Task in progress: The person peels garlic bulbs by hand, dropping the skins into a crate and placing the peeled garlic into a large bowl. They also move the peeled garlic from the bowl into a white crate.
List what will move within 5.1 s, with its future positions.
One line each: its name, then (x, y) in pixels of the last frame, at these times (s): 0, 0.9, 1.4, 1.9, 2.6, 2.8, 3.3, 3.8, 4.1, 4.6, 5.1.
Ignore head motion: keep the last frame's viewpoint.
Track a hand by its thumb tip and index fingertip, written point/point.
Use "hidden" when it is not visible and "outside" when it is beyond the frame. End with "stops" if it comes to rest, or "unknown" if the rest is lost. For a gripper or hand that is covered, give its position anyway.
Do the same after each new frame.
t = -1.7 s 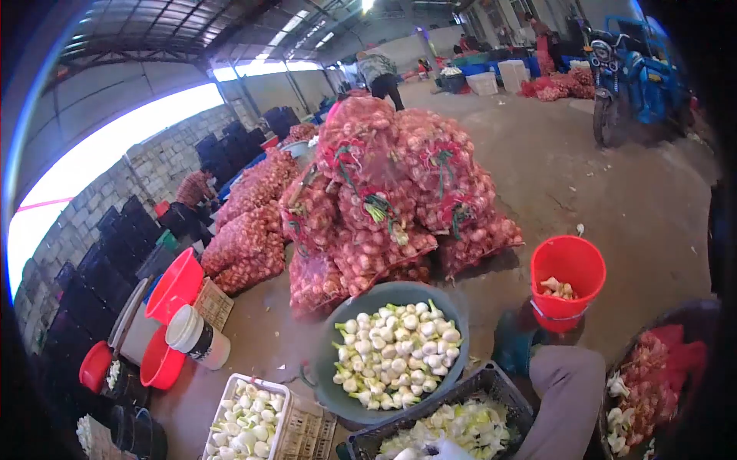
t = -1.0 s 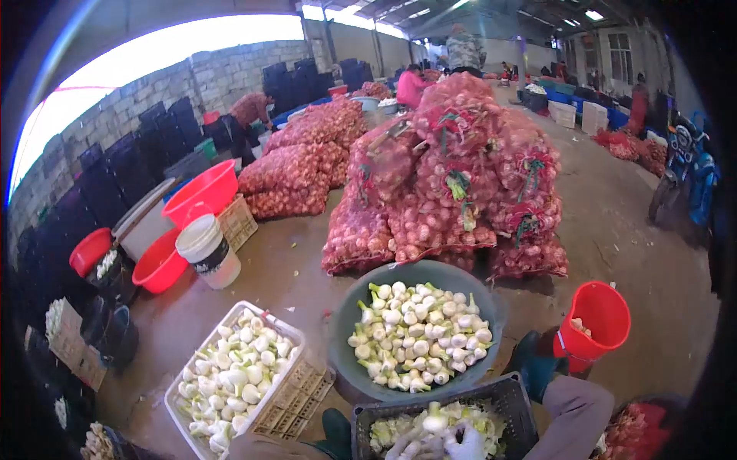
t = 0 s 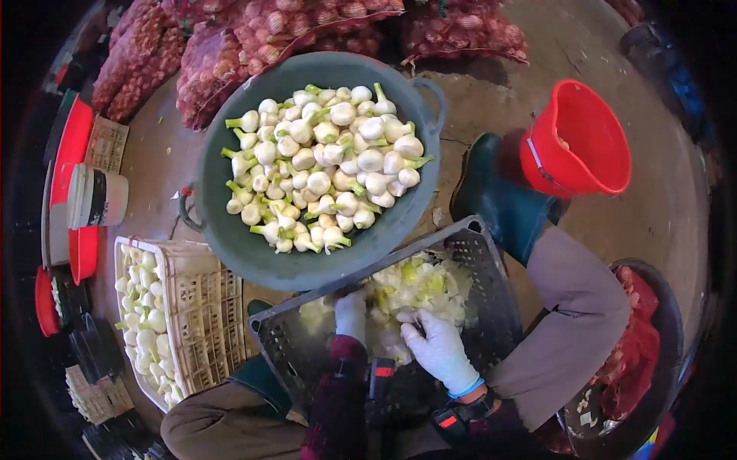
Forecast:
white garlic bulb: hidden (367, 355) (343, 387) (350, 397) (315, 392) (281, 430) hidden hidden hidden hidden hidden
left hand: (362, 299)/(363, 296) (345, 371)/(338, 356) (365, 401)/(317, 374) (368, 416)/(332, 373) (288, 394)/(331, 369) (253, 446)/(264, 409) (133, 404)/(132, 400) (311, 209)/(298, 181) (322, 180)/(310, 176) unknown
right hand: (406, 328)/(407, 319) (398, 377)/(388, 353) (387, 394)/(388, 371) (389, 366)/(396, 358) (404, 335)/(411, 328) (394, 336)/(405, 328) (394, 339)/(413, 339) (376, 343)/(379, 327) (370, 333)/(373, 319) unknown

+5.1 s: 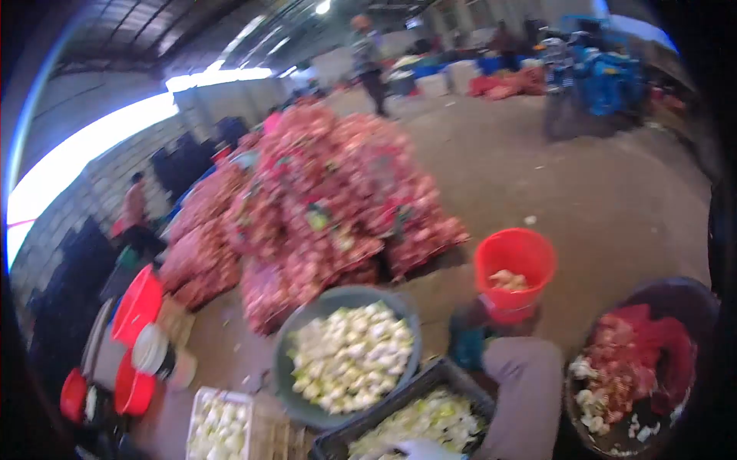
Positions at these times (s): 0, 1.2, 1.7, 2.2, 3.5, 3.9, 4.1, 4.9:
white garlic bulb: hidden (371, 451) (383, 441) (339, 449) hidden hidden hidden hidden
white garlic bulb: hidden hidden hidden hidden hidden (329, 376) (358, 429) (382, 454)
left hand: (373, 453)/(378, 448) (369, 454)/(364, 442) (380, 444)/(379, 439) (323, 458)/(332, 449) (332, 363)/(326, 350) (338, 380)/(326, 371) (362, 424)/(357, 427) (376, 454)/(376, 445)
right hand: outside/(386, 452) (383, 451)/(385, 448) (393, 439)/(400, 438) (415, 426)/(423, 425) (391, 411)/(399, 411) (388, 420)/(391, 409) (382, 442)/(380, 421) (388, 455)/(394, 453)

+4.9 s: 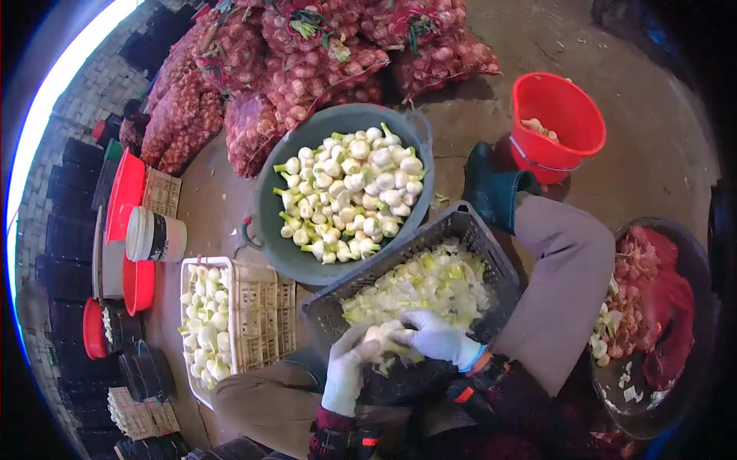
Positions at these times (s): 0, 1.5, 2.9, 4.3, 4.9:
white garlic bulb: (381, 338) (369, 329) hidden hidden hidden
white garlic bulb: hidden hidden hidden (360, 277) (358, 352)
left hand: (373, 342)/(374, 323) (366, 332)/(357, 318) (178, 359)/(177, 355) (335, 258)/(360, 269) (335, 330)/(363, 344)
right hand: (388, 340)/(395, 334) (385, 326)/(389, 325) (410, 283)/(415, 283) (392, 297)/(390, 269) (382, 348)/(383, 336)

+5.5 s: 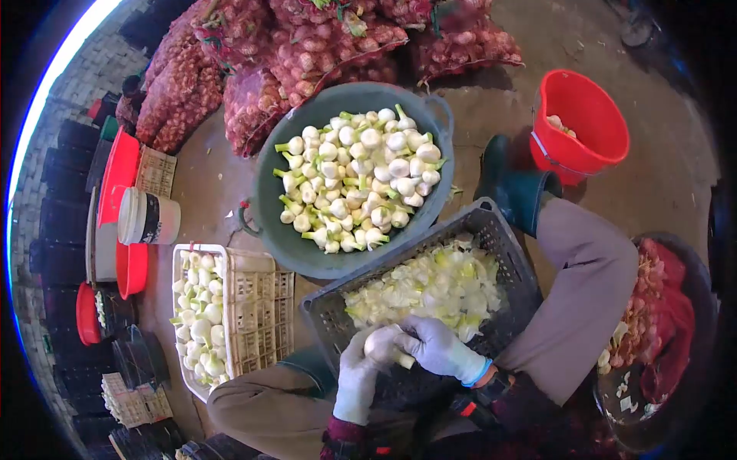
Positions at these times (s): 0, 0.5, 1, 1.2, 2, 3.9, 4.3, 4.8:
white garlic bulb: (383, 345) (380, 355) (380, 340) (390, 324) (374, 330) hidden hidden hidden
left hand: (386, 344)/(381, 327) (369, 362)/(381, 337) (381, 345)/(371, 328) (386, 333)/(382, 318) (384, 349)/(367, 331) (155, 341)/(152, 333) (345, 210)/(335, 200) (336, 285)/(358, 275)
right hand: (396, 336)/(397, 334) (420, 311)/(428, 308) (397, 337)/(405, 334) (403, 323)/(414, 324) (389, 341)/(400, 332) (428, 296)/(431, 284) (416, 307)/(421, 297) (387, 315)/(385, 282)

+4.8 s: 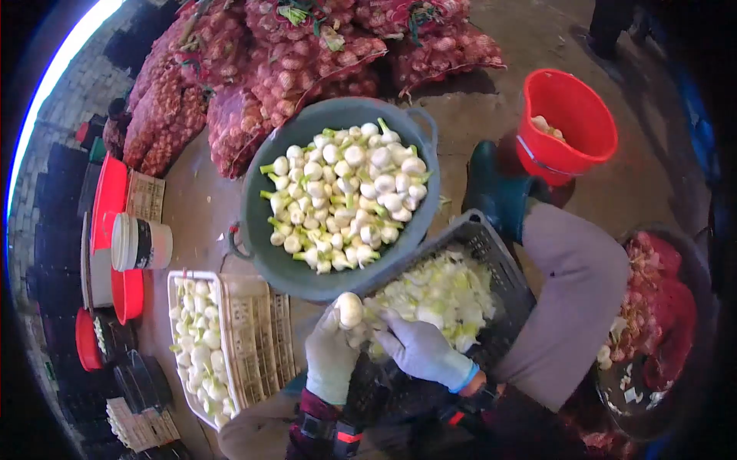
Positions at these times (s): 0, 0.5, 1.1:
white garlic bulb: (348, 309) (373, 367) (381, 367)
left hand: (329, 311)/(350, 298) (354, 372)/(372, 353) (377, 370)/(380, 348)
right hand: (381, 337)/(376, 305) (399, 360)/(396, 350) (395, 348)/(399, 342)

